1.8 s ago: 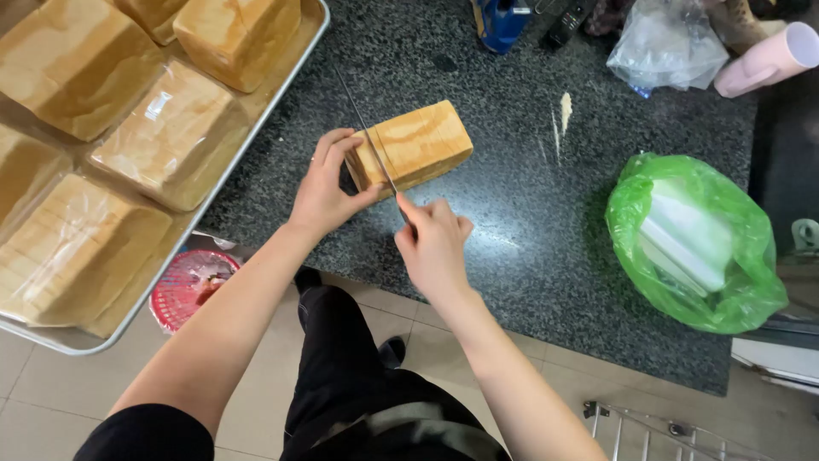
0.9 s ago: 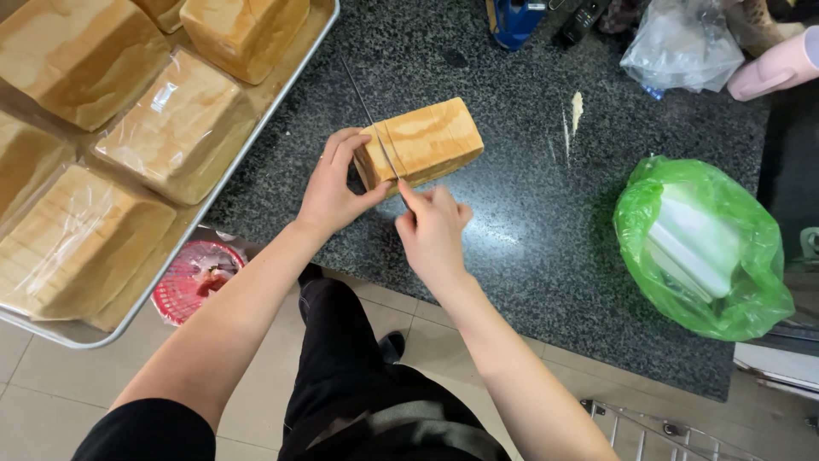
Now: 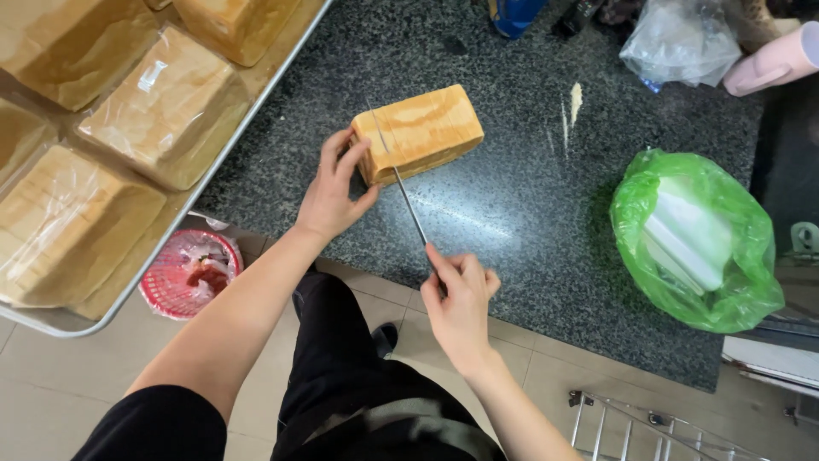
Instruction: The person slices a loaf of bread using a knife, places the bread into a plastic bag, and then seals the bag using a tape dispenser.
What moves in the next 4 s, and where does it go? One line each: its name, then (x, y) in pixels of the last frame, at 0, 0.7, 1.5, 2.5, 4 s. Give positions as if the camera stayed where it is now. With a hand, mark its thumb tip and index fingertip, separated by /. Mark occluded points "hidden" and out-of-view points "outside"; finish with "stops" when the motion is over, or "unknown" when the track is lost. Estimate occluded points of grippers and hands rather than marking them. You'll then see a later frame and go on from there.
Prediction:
long bread knife: (408, 205) (402, 185) (388, 153) (389, 159) (399, 199)
right hand: (432, 278)/(423, 245) (421, 249)/(414, 216) (408, 217)/(404, 185) (406, 221)/(400, 190) (419, 264)/(413, 238)

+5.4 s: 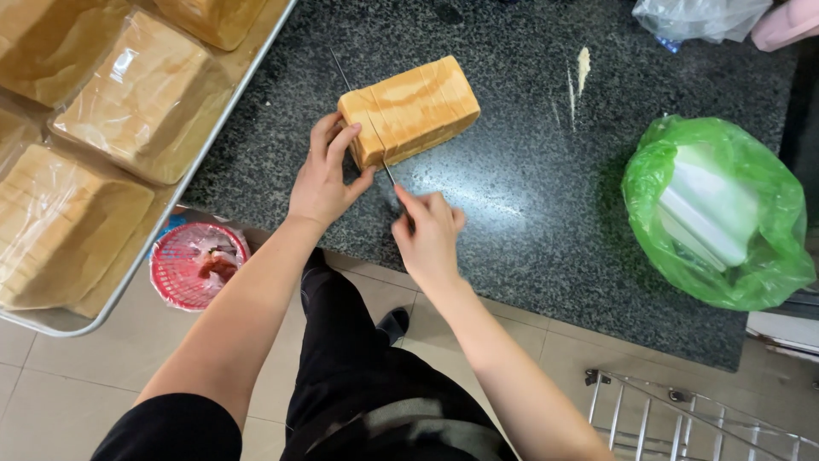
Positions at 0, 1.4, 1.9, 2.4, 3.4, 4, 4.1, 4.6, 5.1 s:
long bread knife: (380, 152) (389, 181) (389, 187) (375, 149) (372, 137) (376, 151) (373, 145) (385, 183) (377, 161)
right hand: (402, 218)/(395, 186) (412, 244)/(403, 216) (412, 253)/(405, 225) (396, 209)/(388, 180) (394, 201)/(386, 171) (394, 211)/(387, 182) (392, 198)/(383, 170) (409, 252)/(401, 223) (398, 224)/(390, 193)

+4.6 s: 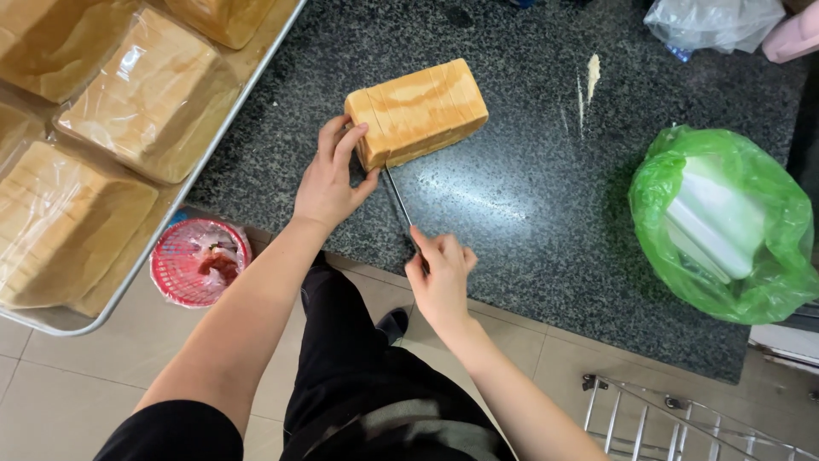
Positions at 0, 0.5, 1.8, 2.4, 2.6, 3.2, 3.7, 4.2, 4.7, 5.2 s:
long bread knife: (393, 187) (385, 164) (384, 146) (382, 130) (375, 139) (395, 177) (395, 185) (368, 120) (380, 154) (392, 174)
left hand: (374, 171)/(364, 122) (375, 170)/(365, 123) (372, 175)/(358, 123) (348, 149)/(321, 116) (366, 124)/(337, 99) (368, 127)/(345, 99) (365, 126)/(343, 97) (367, 128)/(347, 99) (362, 122)/(342, 98) (368, 127)/(351, 102)
right hand: (415, 258)/(408, 228) (405, 229)/(398, 198) (405, 222)/(399, 190) (410, 231)/(406, 190) (405, 227)/(400, 186) (418, 266)/(416, 225) (418, 267)/(415, 225) (394, 201)/(388, 160) (403, 235)/(396, 192) (417, 252)/(411, 214)

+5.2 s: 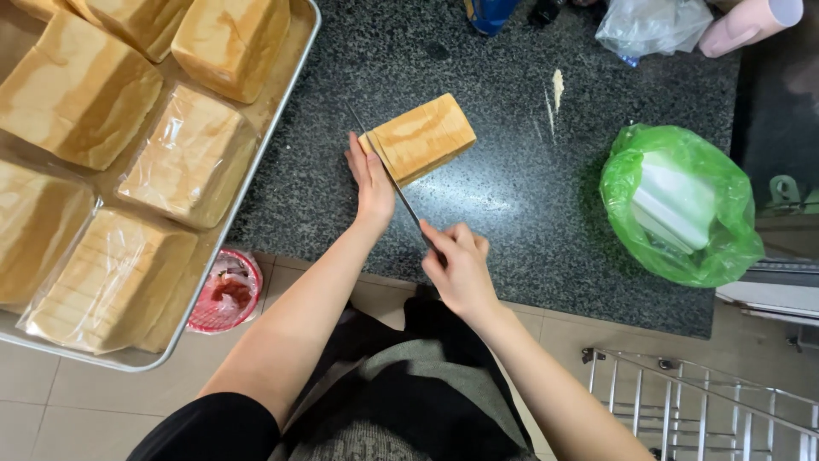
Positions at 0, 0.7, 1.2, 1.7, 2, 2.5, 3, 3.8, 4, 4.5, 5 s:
long bread knife: (399, 192) (385, 166) (406, 199) (390, 170) (415, 219) (400, 164) (417, 205) (404, 184) (424, 223) (395, 162) (410, 202)
unwrapped loaf of bread: (420, 138) (421, 139) (425, 141) (426, 142) (428, 142) (435, 146) stops
left hand: (370, 152)/(352, 131) (370, 153)/(349, 131) (374, 153)/(355, 133) (374, 153)/(353, 132) (376, 152)/(357, 131) (384, 169)/(360, 132) (401, 197)/(385, 135) (400, 196)/(385, 141) (400, 198)/(382, 141) (398, 200)/(381, 142) (395, 202)/(378, 143)
right hand: (428, 254)/(419, 224) (414, 226)/(404, 198) (431, 262)/(424, 231) (416, 235)/(409, 203) (439, 283)/(433, 252) (422, 237)/(418, 207) (441, 263)/(435, 231) (427, 243)/(422, 215) (448, 283)/(443, 254) (414, 220)/(409, 195) (431, 265)/(426, 236)

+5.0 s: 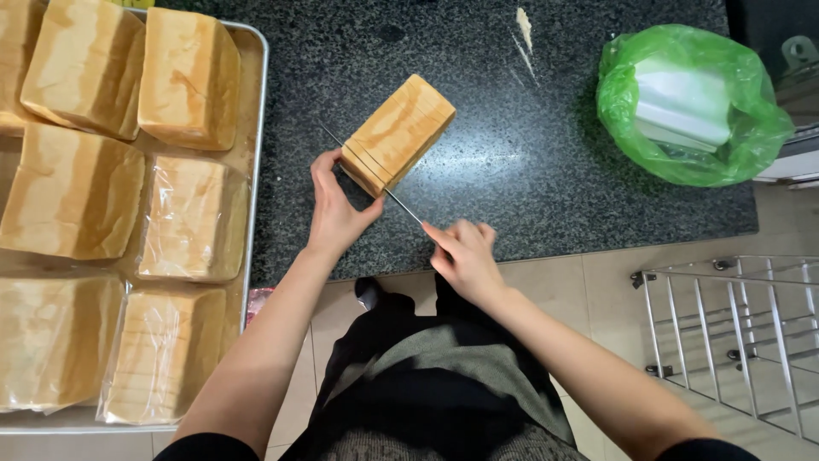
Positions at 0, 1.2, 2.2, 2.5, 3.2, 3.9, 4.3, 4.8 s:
long bread knife: (393, 197) (367, 172) (398, 199) (387, 190) (395, 201) (398, 204) (362, 170) (392, 200)
left hand: (379, 202)/(338, 152) (378, 202)/(328, 150) (374, 202)/(318, 150) (375, 202)/(318, 151) (375, 201)/(331, 159) (376, 199)/(352, 157) stops
right hand: (435, 252)/(419, 226) (408, 220)/(391, 198) (445, 246)/(429, 224) (431, 239)/(414, 215) (438, 250)/(422, 228) (443, 252)/(427, 230) (407, 218)/(390, 198) (434, 249)/(418, 226)

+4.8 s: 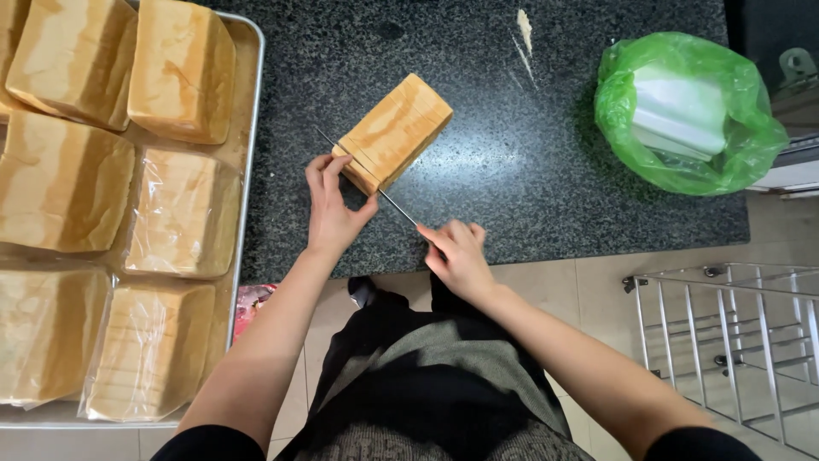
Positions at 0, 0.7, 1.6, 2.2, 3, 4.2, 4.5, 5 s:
long bread knife: (389, 200) (398, 204) (390, 203) (393, 207) (402, 216) (360, 178) (391, 209) (359, 176)
right hand: (430, 250)/(415, 226) (440, 257)/(426, 233) (429, 254)/(414, 228) (436, 261)/(421, 237) (445, 266)/(430, 244) (399, 228)/(386, 206) (434, 258)/(417, 232) (400, 229)/(386, 206)

